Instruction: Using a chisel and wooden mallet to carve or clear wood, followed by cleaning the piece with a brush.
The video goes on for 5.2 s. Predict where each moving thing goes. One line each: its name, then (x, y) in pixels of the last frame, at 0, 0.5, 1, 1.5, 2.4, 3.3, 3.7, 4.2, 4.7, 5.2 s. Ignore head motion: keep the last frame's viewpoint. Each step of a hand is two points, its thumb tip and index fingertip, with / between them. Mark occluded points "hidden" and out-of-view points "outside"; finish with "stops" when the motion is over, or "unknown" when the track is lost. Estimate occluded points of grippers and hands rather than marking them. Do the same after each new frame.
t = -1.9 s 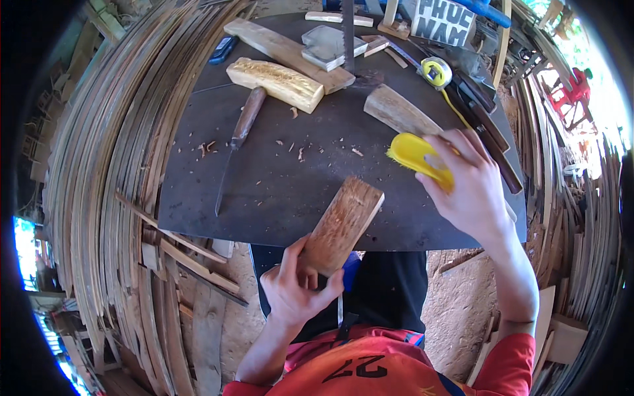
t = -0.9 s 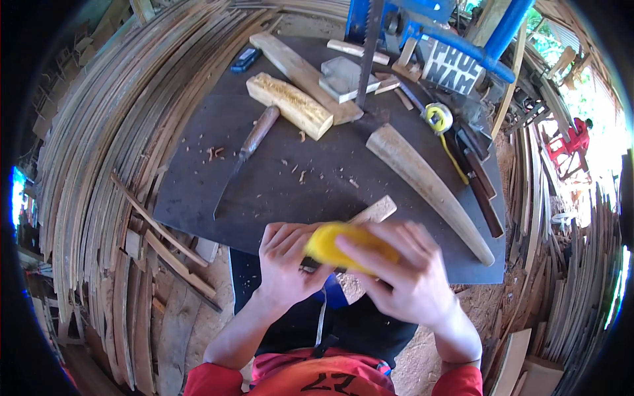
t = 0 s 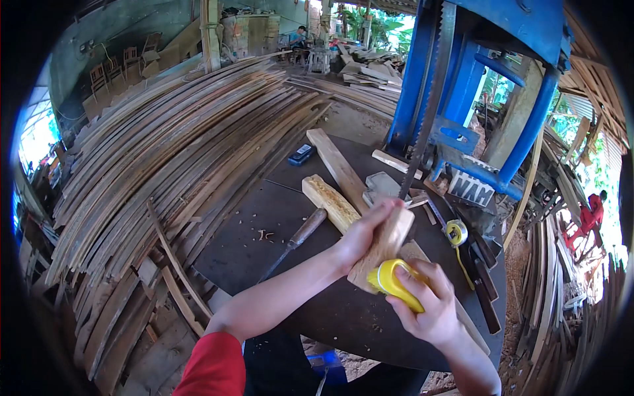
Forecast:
short brown wooden block: (382, 247) (384, 278) (379, 286) (381, 286) (377, 303) (386, 275) (388, 266) (377, 290) (385, 299) (379, 269)
yellow scrub brush: (398, 284) (392, 300) (434, 275) (422, 272) (412, 285) (408, 290) (389, 307) (406, 280) (427, 270) (401, 294)
left hand: (390, 206)/(404, 212) (405, 236)/(414, 245) (408, 242)/(416, 249) (405, 242)/(412, 251) (404, 244)/(412, 249) (400, 233)/(410, 239) (388, 228)/(397, 232) (389, 237)/(396, 241) (399, 251)/(405, 257) (387, 225)/(398, 233)
right hand: (401, 282)/(412, 252) (401, 292)/(407, 281) (418, 287)/(435, 268) (406, 288)/(416, 277) (397, 301)/(409, 288) (394, 302)/(405, 286) (387, 313)/(390, 300) (396, 295)/(410, 274) (408, 285)/(425, 261) (395, 300)/(407, 279)

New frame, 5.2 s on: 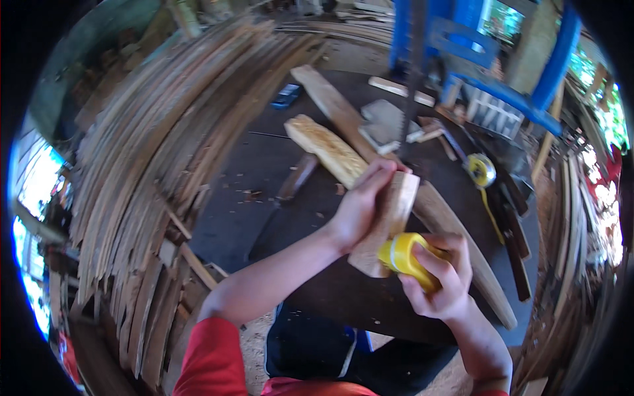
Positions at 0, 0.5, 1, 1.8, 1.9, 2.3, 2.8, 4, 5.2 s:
short brown wooden block: (386, 224) (386, 266) (397, 259) (383, 217) (374, 238) (379, 247) (392, 221) (413, 227) (407, 211)
yellow scrub brush: (413, 260) (426, 249) (452, 235) (388, 272) (408, 251) (423, 242) (438, 226) (456, 224) (495, 297)
left hand: (391, 167)/(407, 176) (421, 199)/(435, 174) (421, 206)/(434, 206) (392, 168)/(406, 176) (406, 182)/(415, 192) (403, 180)/(419, 184) (389, 165)/(402, 176) (421, 249)/(412, 216) (417, 230)/(406, 196)
right hand: (406, 267)/(419, 242) (423, 260)/(441, 239) (428, 247)/(446, 233) (388, 280)/(384, 271) (399, 267)/(401, 254) (410, 257)/(423, 239) (423, 242)/(443, 216) (445, 239)/(467, 210) (506, 307)/(481, 251)

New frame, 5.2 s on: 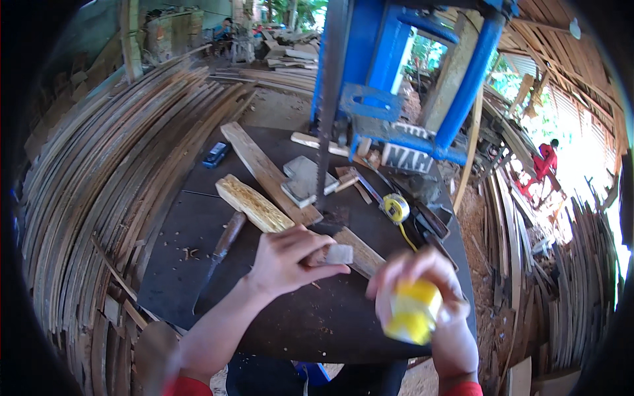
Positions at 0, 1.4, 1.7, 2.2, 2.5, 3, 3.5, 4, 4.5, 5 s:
short brown wooden block: (329, 255) (335, 263) (327, 260) (329, 263) (334, 269) (335, 266) (336, 270) (340, 273) (337, 262) (335, 264)
yellow scrub brush: (413, 310) (371, 260) (371, 265) (368, 262) (373, 255) (370, 260) (370, 274) (371, 276) (364, 286) (367, 275)
left hand: (340, 270)/(326, 243) (344, 277)/(337, 253) (347, 278)/(333, 248) (343, 287)/(346, 258) (339, 275)/(342, 245) (341, 270)/(340, 242) (337, 272)/(343, 245) (339, 271)/(346, 248) (334, 263)/(339, 238) (337, 265)/(338, 240)
right hand: (426, 316)/(391, 278) (365, 276)/(374, 237) (369, 273)/(388, 234) (365, 271)/(373, 239) (365, 273)/(376, 243) (372, 266)/(375, 236) (368, 280)/(377, 244) (374, 280)/(379, 243) (366, 292)/(369, 254) (369, 284)/(372, 248)

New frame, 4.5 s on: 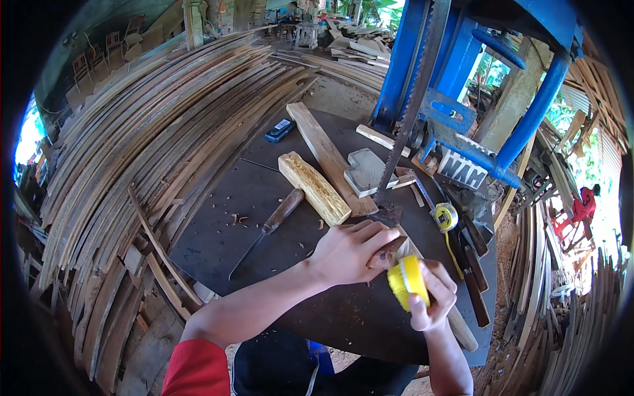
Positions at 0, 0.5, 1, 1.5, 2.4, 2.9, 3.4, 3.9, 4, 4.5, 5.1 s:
yellow scrub brush: (408, 282) (413, 272) (413, 260) (412, 263) (410, 265) (415, 258) (413, 254) (413, 257) stops
left hand: (382, 256)/(395, 233) (385, 258)/(393, 235) (380, 255)/(385, 232) (391, 272)/(387, 234) (395, 284)/(388, 237) (396, 284)/(388, 239) (396, 283)/(388, 238) (399, 283)/(391, 236) (397, 276)/(393, 236) (396, 279)/(395, 236) (385, 250)/(392, 231)
right hand: (409, 289)/(419, 253) (413, 282)/(423, 248) (410, 274)/(423, 241) (404, 283)/(423, 241) (406, 276)/(424, 249) (403, 273)/(437, 237) (408, 267)/(425, 237) (412, 266)/(425, 238) stops

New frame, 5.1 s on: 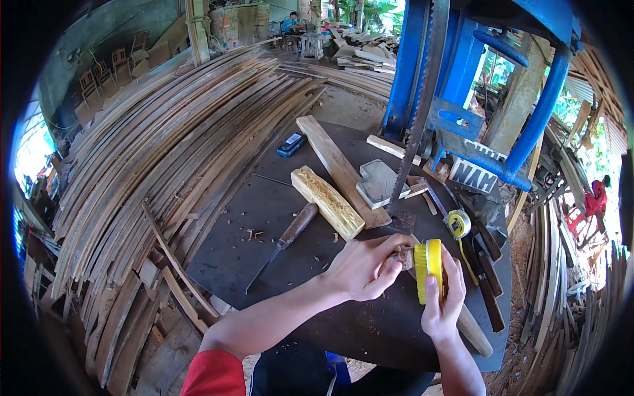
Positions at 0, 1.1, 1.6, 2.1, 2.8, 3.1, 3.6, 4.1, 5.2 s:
yellow scrub brush: (429, 271) (429, 271) (419, 280) (436, 269) (435, 271) (426, 277) (431, 274) (434, 272) (438, 269)
left hand: (400, 261)/(408, 242) (402, 268)/(406, 245) (400, 257)/(401, 239) (405, 268)/(407, 249) (401, 324)/(402, 245) (399, 320)/(401, 238) (400, 324)/(409, 211) (399, 271)/(417, 235) (400, 298)/(405, 234)

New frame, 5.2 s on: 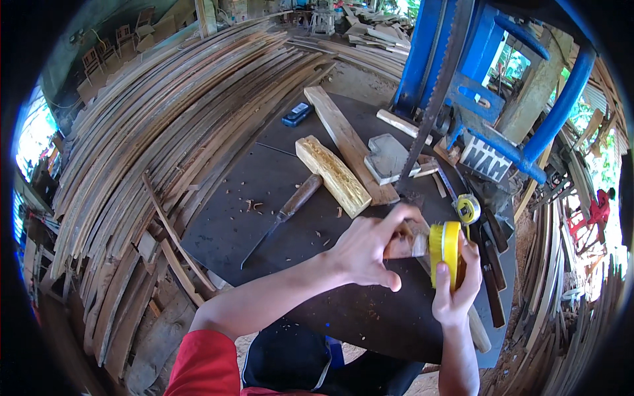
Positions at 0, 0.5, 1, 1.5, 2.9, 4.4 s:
short brown wooden block: (405, 244) (400, 239) (362, 215) (360, 207) (365, 207) (407, 259)
yellow scrub brush: (446, 254) (435, 258) (442, 256) (443, 256) (429, 261) (429, 284)
left hand: (405, 283)/(413, 214) (384, 253)/(399, 169) (308, 156)/(389, 156) (302, 159)/(382, 161) (296, 162)/(380, 159) (417, 278)/(418, 235)
right hand: (441, 263)/(457, 234) (432, 268)/(451, 238) (437, 268)/(458, 239) (437, 266)/(458, 238) (412, 306)/(442, 242) (430, 291)/(453, 258)

